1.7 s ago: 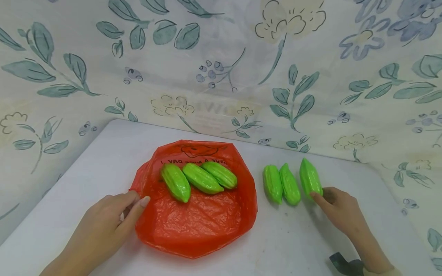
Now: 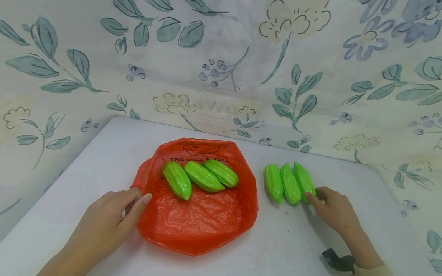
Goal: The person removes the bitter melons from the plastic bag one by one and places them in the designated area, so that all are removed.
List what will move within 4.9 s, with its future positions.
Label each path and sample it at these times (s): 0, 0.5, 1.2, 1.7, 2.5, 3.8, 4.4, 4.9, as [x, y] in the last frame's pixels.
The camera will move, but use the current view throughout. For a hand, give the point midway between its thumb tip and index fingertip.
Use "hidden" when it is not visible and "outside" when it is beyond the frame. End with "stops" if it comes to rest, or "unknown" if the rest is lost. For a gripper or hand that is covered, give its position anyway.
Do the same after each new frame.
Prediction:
right hand: [298, 191] [298, 191] [298, 190] [299, 190] [301, 186] [234, 181] [215, 181] [214, 181]

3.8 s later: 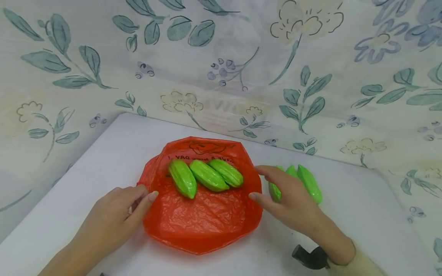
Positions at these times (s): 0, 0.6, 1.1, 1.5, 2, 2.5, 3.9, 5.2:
green bitter melon: [227, 172] [227, 172] [226, 172] [225, 172] [224, 172] [224, 172] [237, 175] [288, 199]
right hand: [240, 181] [221, 180] [219, 181] [219, 181] [220, 179] [220, 179] [233, 184] [280, 208]

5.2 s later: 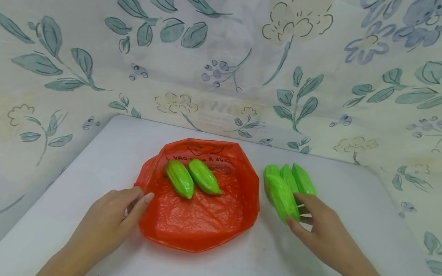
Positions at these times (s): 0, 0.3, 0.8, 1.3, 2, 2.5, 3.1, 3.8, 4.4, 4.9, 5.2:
green bitter melon: [282, 198] [282, 210] [278, 220] [275, 220] [275, 219] [272, 223] [272, 220] [272, 217] [268, 223] stops
right hand: [275, 207] [273, 218] [267, 226] [266, 228] [265, 227] [262, 228] [263, 228] [264, 225] [266, 211] [235, 195] [210, 185]

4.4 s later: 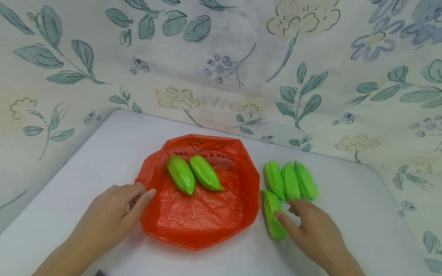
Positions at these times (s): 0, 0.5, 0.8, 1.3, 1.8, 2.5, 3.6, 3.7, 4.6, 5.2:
green bitter melon: [206, 172] [206, 172] [206, 172] [206, 172] [204, 171] [204, 174] [206, 179] [206, 179] [220, 170] [239, 174]
right hand: [266, 208] [236, 192] [211, 182] [197, 183] [198, 186] [202, 185] [204, 189] [203, 189] [219, 179] [236, 186]

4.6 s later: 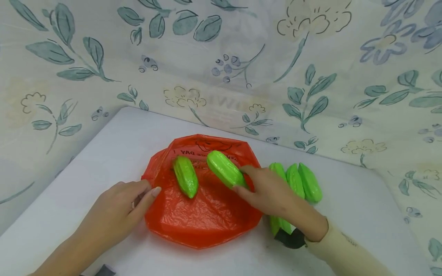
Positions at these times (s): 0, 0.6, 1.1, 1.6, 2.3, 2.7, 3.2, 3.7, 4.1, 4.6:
green bitter melon: [226, 170] [247, 176] [282, 190] [302, 207] [307, 221] [305, 224] [302, 222] [301, 220] [297, 229] [297, 229]
right hand: [224, 180] [243, 187] [271, 202] [288, 219] [293, 231] [292, 234] [290, 232] [287, 232] [287, 231] [285, 215]

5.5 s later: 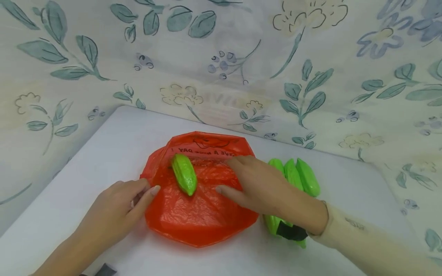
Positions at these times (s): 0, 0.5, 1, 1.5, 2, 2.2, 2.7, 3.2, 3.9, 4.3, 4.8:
green bitter melon: [184, 174] [184, 173] [182, 172] [182, 175] [186, 179] [188, 180] [205, 172] [243, 175] [302, 192] [318, 211] [318, 220]
right hand: [210, 177] [182, 186] [184, 186] [186, 187] [191, 190] [192, 191] [206, 182] [243, 189] [295, 205] [308, 222] [310, 229]

